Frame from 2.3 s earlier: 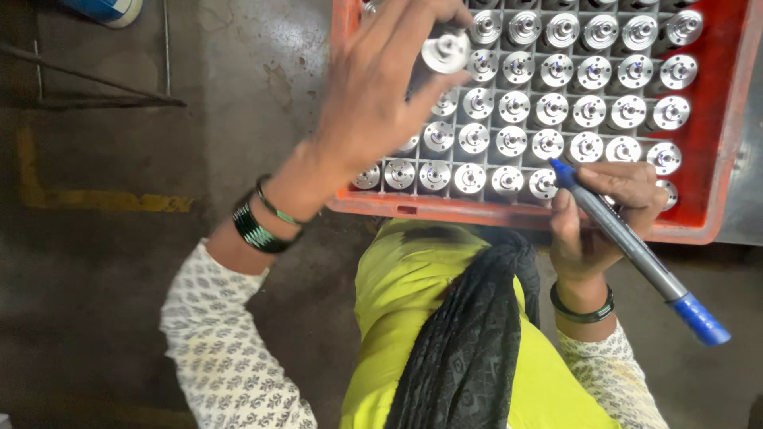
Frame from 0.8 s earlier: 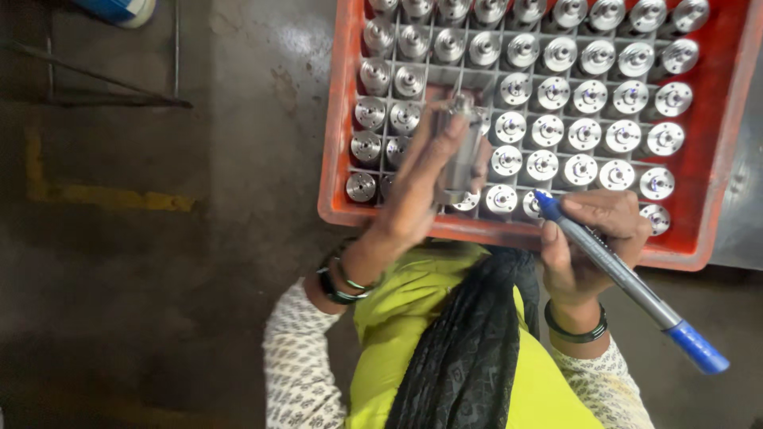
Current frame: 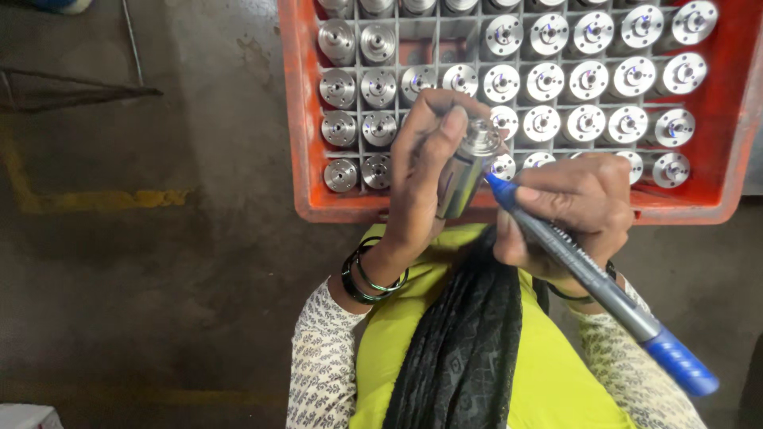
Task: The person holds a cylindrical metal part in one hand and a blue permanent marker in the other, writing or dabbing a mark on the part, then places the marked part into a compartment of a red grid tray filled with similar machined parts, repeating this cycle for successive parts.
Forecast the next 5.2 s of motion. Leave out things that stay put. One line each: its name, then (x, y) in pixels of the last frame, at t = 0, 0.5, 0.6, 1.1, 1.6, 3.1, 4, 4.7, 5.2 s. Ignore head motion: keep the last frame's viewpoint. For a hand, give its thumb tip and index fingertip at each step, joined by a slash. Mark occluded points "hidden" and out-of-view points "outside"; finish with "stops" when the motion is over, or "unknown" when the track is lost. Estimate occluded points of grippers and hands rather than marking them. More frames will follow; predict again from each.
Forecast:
blue permanent marker: (594, 279) (557, 287) (586, 286) (650, 251) (635, 255) (557, 285) (683, 255) (671, 257) (682, 253)
cylindrical metal part: (466, 168) (454, 160) (456, 164) (414, 35) stops
cylindrical metal part: (503, 35) (503, 35) (503, 35) (503, 35) hidden (471, 158) hidden hidden (455, 35)
cylindrical metal part: (547, 33) (547, 33) (547, 33) (547, 33) (547, 33) (547, 33) (547, 33) (499, 86) (470, 119)
left hand: (449, 124)/(471, 115) (428, 108)/(451, 118) (445, 117)/(453, 108) (422, 54)/outside (506, 34)/outside (466, 112)/(476, 109) (453, 70)/(505, 18) (522, 22)/outside (467, 70)/(498, 60)
right hand: (490, 193)/(513, 183) (480, 209)/(506, 203) (492, 224)/(515, 207) (557, 185)/(592, 178) (550, 186)/(578, 176) (485, 214)/(511, 207) (587, 183)/(627, 176) (579, 188)/(625, 179) (577, 195)/(624, 178)

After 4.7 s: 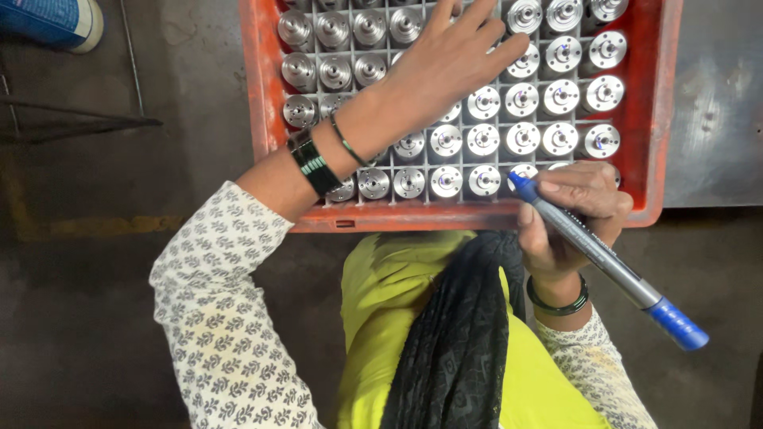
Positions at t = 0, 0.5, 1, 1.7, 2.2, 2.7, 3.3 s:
blue permanent marker: (606, 259) (612, 254) (550, 262) (551, 266) (652, 249) (641, 262) (643, 266)
cylindrical metal part: (447, 109) (424, 139) (432, 166) (438, 174) (473, 83) (461, 74) (448, 64)
cylindrical metal part: (522, 60) (522, 60) (522, 60) (522, 60) (522, 60) (520, 65) (382, 25)
left hand: (474, 55)/(523, 32) (413, 96)/(446, 88) (424, 140)/(438, 135) (406, 121)/(437, 128) (488, 112)/(469, 60) (492, 73)/(529, 41) (352, 51)/outside
right hand: (524, 198)/(562, 189) (522, 204)/(561, 189) (470, 202)/(484, 193) (466, 208)/(484, 195) (575, 187)/(614, 184) (563, 194)/(604, 189) (561, 201)/(603, 196)

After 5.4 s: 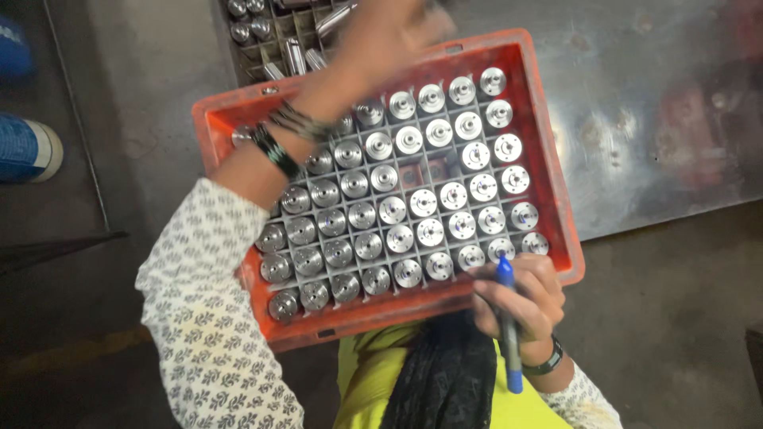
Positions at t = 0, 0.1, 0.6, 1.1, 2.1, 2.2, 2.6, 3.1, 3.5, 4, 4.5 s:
blue permanent marker: (509, 323) (514, 327) (508, 318) (522, 291) (493, 351) (477, 363) (507, 348) (594, 305) (594, 321) (584, 332) (588, 313)
cylindrical metal part: (476, 156) (476, 156) (475, 156) (365, 214) (387, 272) (388, 270) (386, 264) (394, 230) (400, 203) (408, 170) (408, 170)
cylindrical metal part: (507, 148) (507, 148) (507, 148) (507, 148) (507, 148) (507, 148) (507, 148) (507, 148) (507, 148) (433, 177) (361, 206)
left hand: (442, 48)/(448, 9) (472, 130)/(497, 106) (481, 150)/(516, 108) (349, 200)/(370, 167) (372, 239)/(389, 224) (377, 237)/(391, 224) (356, 232)/(383, 224) (420, 177)/(441, 147) (422, 167)/(453, 137) (503, 134)/(537, 111) (341, 197)/(356, 165)
right hand: (471, 283)/(484, 277) (477, 292)/(493, 291) (475, 278)/(488, 280) (486, 251)/(527, 237) (416, 300)/(430, 287) (402, 307)/(415, 296) (432, 303)/(439, 288) (522, 255)/(551, 246) (521, 269)/(548, 260) (511, 280)/(544, 268) (507, 266)/(539, 253)

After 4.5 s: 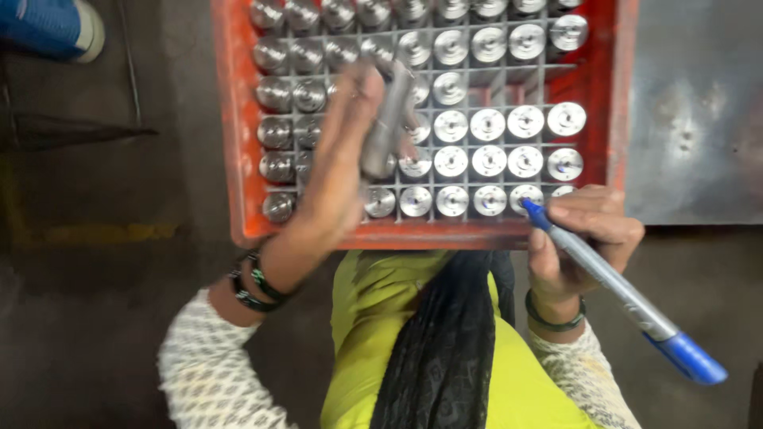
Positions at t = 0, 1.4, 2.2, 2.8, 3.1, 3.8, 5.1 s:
blue permanent marker: (620, 290) (507, 304) (670, 269) (648, 284) (655, 279) (529, 293) (640, 292)
cylindrical metal part: (387, 122) (420, 193) (522, 102) hidden hidden (489, 86) (489, 86)
cylindrical metal part: (526, 122) (526, 122) (526, 122) hidden hidden (414, 182) (539, 124)
left hand: (366, 97)/(392, 72) (405, 150)/(430, 150) (517, 139)/(517, 78) (515, 121)/(551, 103) (543, 111)/(588, 79) (401, 158)/(432, 153) (534, 166)/(537, 97)
right hand: (537, 221)/(580, 213) (441, 232)/(449, 227) (609, 200)/(653, 199) (582, 207)/(626, 212) (586, 202)/(629, 210) (455, 231)/(468, 218) (585, 226)/(623, 223)

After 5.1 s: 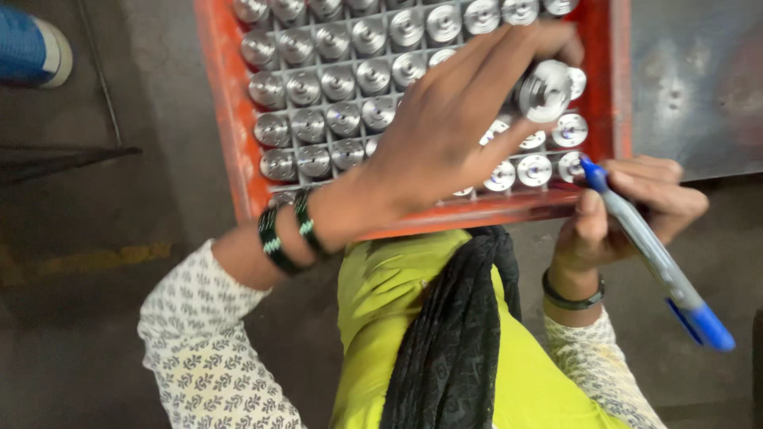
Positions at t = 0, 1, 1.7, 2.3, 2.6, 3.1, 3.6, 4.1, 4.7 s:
blue permanent marker: (655, 251) (667, 255) (604, 212) (547, 256) (531, 277) (540, 268) (701, 234) (689, 261) (688, 254)
cylindrical metal part: (540, 91) hidden (524, 48) stops
cylindrical metal part: (576, 83) (562, 41) (421, 142) (410, 168) (415, 173) (412, 175) (549, 66) (567, 42) (567, 42)
left hand: (539, 134)/(539, 60) (530, 112)/outside (386, 98)/(434, 97) (395, 134)/(417, 131) (391, 132)/(426, 127) (376, 127)/(413, 127) (550, 106)/(548, 30) (575, 75)/(616, 2) (505, 126)/(532, 52)
right hand: (593, 192)/(629, 185) (605, 201)/(638, 188) (534, 161)/(571, 149) (457, 200)/(479, 184) (447, 215)/(459, 191) (445, 212)/(457, 197) (637, 174)/(670, 172) (628, 207)/(659, 194) (627, 199)/(656, 186)

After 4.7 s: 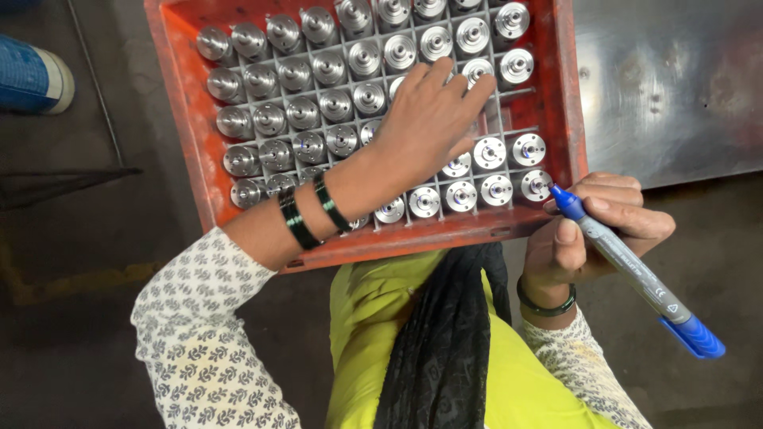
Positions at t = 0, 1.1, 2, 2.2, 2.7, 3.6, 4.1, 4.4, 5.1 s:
blue permanent marker: (635, 269) (491, 290) (526, 293) (661, 247) (658, 257) (648, 257) (545, 262) (483, 283) (416, 321)
cylindrical metal part: hidden (375, 200) (381, 204) (474, 153) (561, 98) (521, 103) stops
cylindrical metal part: (409, 127) (409, 127) (409, 127) (409, 127) (409, 127) (381, 100) (328, 183) (332, 199) (336, 213)
left hand: (473, 142)/(491, 72) (371, 173)/(386, 163) (379, 165)/(379, 150) (487, 189)/(472, 135) (557, 115)/(578, 53) (407, 102)/(366, 45) (308, 169)/(354, 143) (326, 174)/(346, 148) (339, 174)/(352, 165)
right hand: (575, 217)/(607, 202) (412, 235)/(427, 223) (440, 251)/(453, 228) (588, 192)/(625, 187) (598, 203)/(628, 192) (586, 205)/(616, 194) (465, 223)/(496, 204) (407, 235)/(422, 222) (358, 261)/(372, 246)

